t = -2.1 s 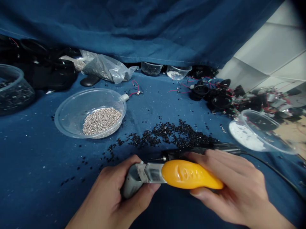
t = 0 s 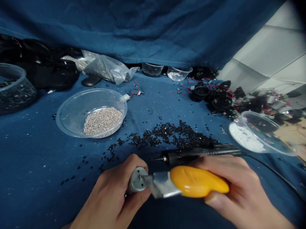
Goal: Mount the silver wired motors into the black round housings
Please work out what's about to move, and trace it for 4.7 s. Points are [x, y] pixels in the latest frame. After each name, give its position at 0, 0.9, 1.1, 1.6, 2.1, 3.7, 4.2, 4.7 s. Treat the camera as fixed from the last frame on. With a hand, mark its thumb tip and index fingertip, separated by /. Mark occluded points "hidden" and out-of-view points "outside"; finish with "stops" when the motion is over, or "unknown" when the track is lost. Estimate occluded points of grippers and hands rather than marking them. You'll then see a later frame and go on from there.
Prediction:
yellow utility knife: [188, 182] [184, 185] [186, 185] [185, 184] [187, 185] [191, 198] [190, 193] [192, 138]
silver wired motor: [138, 180] [135, 182] [135, 182] [135, 182] [138, 187] hidden hidden [148, 186]
left hand: [140, 178]/[143, 183] [132, 183]/[142, 180] [132, 181]/[140, 182] [136, 182]/[144, 184] [138, 180]/[147, 185] unknown
right hand: [209, 197]/[205, 191] [203, 204]/[196, 191] [202, 205]/[201, 195] [199, 199]/[203, 193] [206, 207]/[202, 193] [210, 221]/[189, 193] [209, 216]/[202, 193] [191, 145]/[197, 142]

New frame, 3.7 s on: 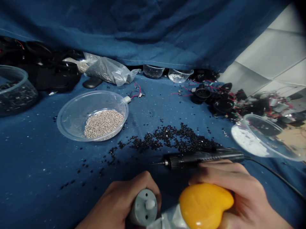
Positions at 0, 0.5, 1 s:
yellow utility knife: [196, 207] [194, 202] [195, 142]
right hand: outside/[193, 200] outside/[207, 201] [194, 149]/[200, 146]

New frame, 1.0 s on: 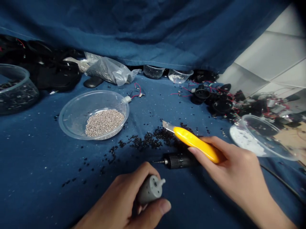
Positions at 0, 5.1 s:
yellow utility knife: [194, 141] [186, 141]
silver wired motor: [150, 190] [162, 197]
left hand: [163, 194]/[156, 191] [170, 211]/[162, 196]
right hand: [193, 148]/[199, 146] outside/[177, 165]

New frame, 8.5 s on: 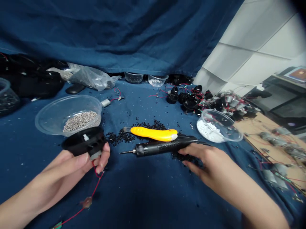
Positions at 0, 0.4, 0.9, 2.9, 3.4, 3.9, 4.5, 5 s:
yellow utility knife: [152, 134] [152, 134] [148, 121] [160, 124] [163, 122] [152, 120] [143, 119] [143, 119]
silver wired motor: [95, 154] [92, 158] [87, 157] hidden [99, 157] [100, 157] [82, 141] [81, 141]
black round housing: [85, 141] [81, 143] [82, 150] hidden [97, 156] [99, 156] [79, 140] [79, 139]
black electric screwdriver: [164, 147] [164, 147] [164, 147] [164, 147] [164, 147] [164, 147] [164, 147] [165, 132]
left hand: [88, 151]/[103, 150] [85, 150]/[103, 148] [91, 160]/[108, 158] unknown
right hand: [187, 162]/[176, 156] [174, 148]/[168, 141] [155, 121]/[156, 124] [172, 128]/[173, 126] [168, 123]/[171, 124] [150, 121]/[146, 115] [146, 131]/[147, 129] [154, 139]/[160, 133]

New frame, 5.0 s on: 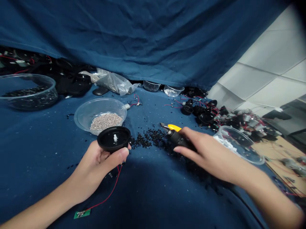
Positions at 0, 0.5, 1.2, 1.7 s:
black electric screwdriver: [184, 142] [184, 131] [178, 131] [178, 133]
left hand: [128, 148]/[129, 148] [130, 151]/[130, 151] [131, 154]/[131, 152] [130, 155]/[131, 152]
right hand: [174, 148]/[179, 142] [182, 136]/[182, 128] [182, 137]/[181, 133] [180, 138]/[178, 129]

